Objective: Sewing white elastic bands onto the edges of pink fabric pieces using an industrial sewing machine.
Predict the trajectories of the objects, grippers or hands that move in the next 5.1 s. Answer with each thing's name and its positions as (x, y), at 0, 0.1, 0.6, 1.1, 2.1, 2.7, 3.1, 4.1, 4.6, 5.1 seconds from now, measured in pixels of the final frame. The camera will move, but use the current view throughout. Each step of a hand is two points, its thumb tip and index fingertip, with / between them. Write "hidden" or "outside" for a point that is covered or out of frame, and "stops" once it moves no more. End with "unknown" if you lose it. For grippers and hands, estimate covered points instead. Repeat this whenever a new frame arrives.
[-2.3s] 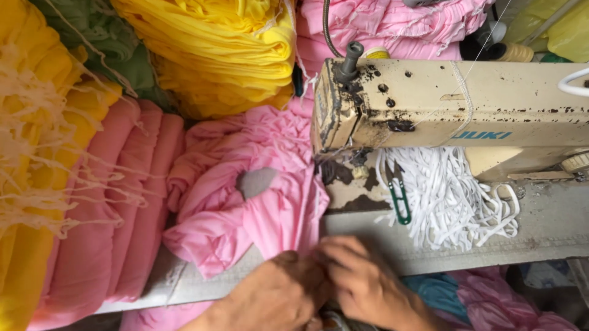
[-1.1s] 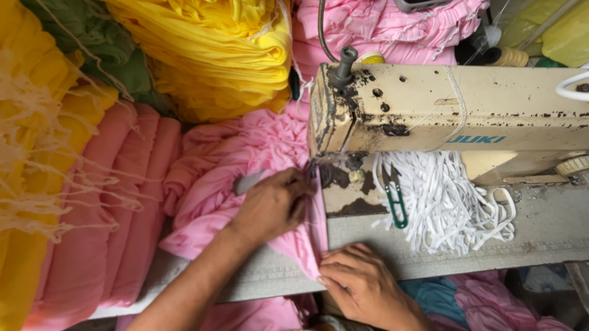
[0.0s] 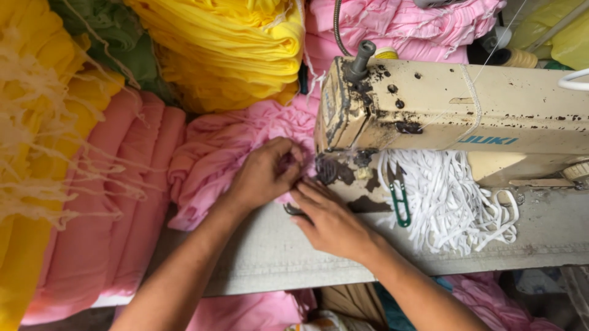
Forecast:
pink fabric piece: hidden hidden outside outside (322, 289) (320, 246) (320, 253) (308, 281) stops
white elastic band: hidden hidden hidden hidden hidden hidden (384, 168) (278, 259) (309, 270) (309, 301)
left hand: (300, 168)/(300, 158) (286, 181)/(293, 174) (293, 323)/(275, 323) (239, 324)/(256, 315) (316, 225)/(318, 216) (302, 155)/(303, 148) (303, 178)/(305, 167) (172, 281)/(162, 276) (232, 244)/(241, 241) (303, 252)/(313, 237)
right hand: (295, 219)/(289, 192) (291, 240)/(296, 198) (289, 330)/(294, 311) (286, 321)/(289, 307) (353, 212)/(361, 210) (378, 156)/(386, 156) (386, 145)/(401, 150) (389, 249)/(387, 239) (389, 232)/(387, 226) (305, 263)/(314, 252)

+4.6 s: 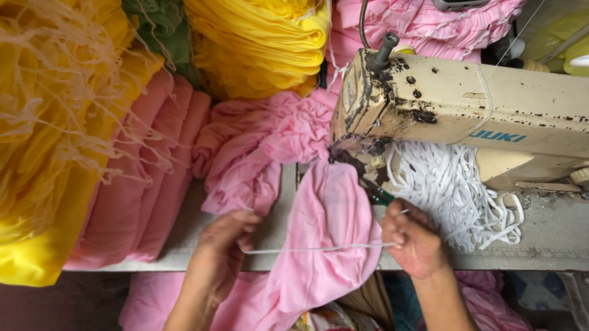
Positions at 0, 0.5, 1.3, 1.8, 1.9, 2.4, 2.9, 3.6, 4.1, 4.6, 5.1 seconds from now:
pink fabric piece: (324, 237) (324, 237) (330, 227) (332, 223) (332, 219) (331, 218) (337, 221) (337, 226) (301, 210) (300, 208) (312, 204)
white elastic band: (318, 249) (316, 278) (328, 226) (330, 221) (331, 220) (331, 200) (344, 189) (290, 172) (332, 180) (330, 180) (314, 150)
green thread snips: (378, 194) (378, 194) (378, 194) (378, 194) (378, 194) (378, 194) (378, 194) (378, 194) (389, 174) (359, 162) (400, 181)
left hand: (247, 220)/(255, 217) (313, 232)/(323, 220) (329, 174)/(328, 169) (327, 178)/(326, 162) (325, 174)/(330, 164) (316, 168)/(324, 166) (324, 178)/(341, 160) (355, 188)/(345, 158) (328, 181)/(335, 173) (329, 181)/(345, 174) (280, 284)/(281, 247)
right hand: (396, 220)/(393, 214) (314, 245)/(323, 234) (339, 177)/(335, 172) (337, 175)/(333, 168) (346, 181)/(336, 181) (352, 174)/(334, 170) (405, 176)/(407, 166) (455, 194)/(461, 188) (394, 173)/(391, 168) (359, 171)/(365, 166) (362, 226)/(358, 219)

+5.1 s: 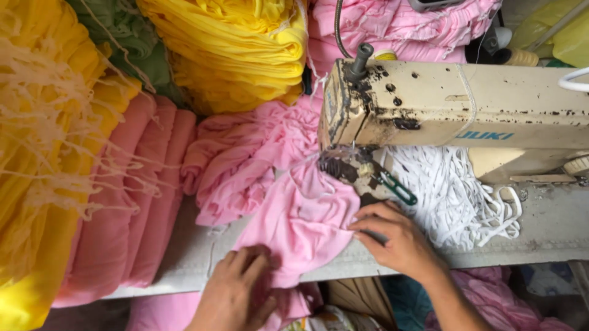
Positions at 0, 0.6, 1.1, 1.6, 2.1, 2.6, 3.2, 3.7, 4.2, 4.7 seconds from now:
pink fabric piece: (299, 221) (267, 244) (269, 249) (270, 230) (265, 209) (259, 217) (282, 228) (282, 229) (262, 242) (274, 216)
white elastic band: (302, 161) (310, 164) (327, 227) (314, 268) (311, 217) (305, 191) (303, 197) (302, 201) (308, 221) (314, 245)
left hand: (276, 301)/(275, 263) (324, 200)/(310, 194) (321, 303)/(339, 284) (313, 236)/(329, 215) (307, 195)/(315, 182) (288, 214)/(287, 204) (314, 232)/(313, 231) (280, 230)/(265, 246) (336, 318)/(336, 298) (317, 218)/(330, 207)
right hand: (355, 235)/(350, 228) (322, 294)/(322, 293) (341, 280)/(336, 244) (334, 284)/(324, 280) (330, 223)/(322, 223) (315, 220)/(310, 195) (334, 278)/(332, 274) (334, 279)/(340, 238) (345, 283)/(327, 268) (332, 258)/(323, 255)

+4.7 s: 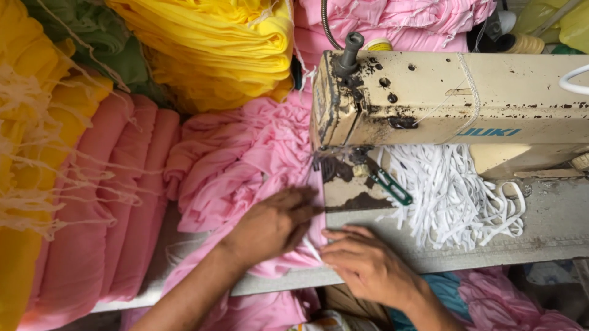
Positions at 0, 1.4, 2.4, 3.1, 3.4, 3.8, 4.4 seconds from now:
pink fabric piece: (267, 221) (265, 235) (263, 208) (261, 234) (260, 228) (268, 204) (253, 217)
white elastic band: (311, 248) (327, 228) (311, 229) hidden hidden hidden (309, 273)
left hand: (312, 222)/(326, 209) (331, 320)/(347, 278) (308, 208)/(318, 192) (320, 318)/(308, 313) (310, 234)/(331, 219) (312, 213)/(324, 195) (323, 276)/(293, 275)
right hand: (330, 263)/(320, 260) (344, 262)/(342, 247) (328, 238)/(318, 233) (318, 320)/(315, 289) (327, 301)/(324, 301) (325, 256)/(319, 253) (326, 261)/(315, 250)

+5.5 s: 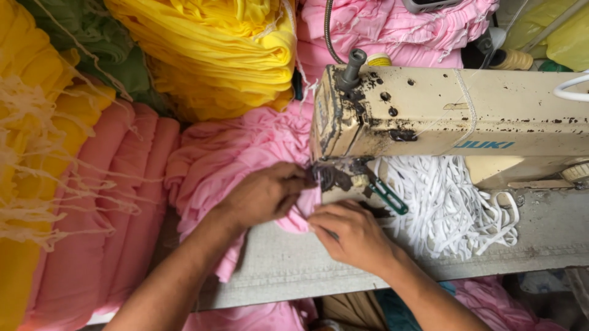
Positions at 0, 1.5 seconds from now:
pink fabric piece: (253, 188) (224, 267)
left hand: (298, 193)/(316, 185) outside
right hand: (315, 226)/(308, 220) outside

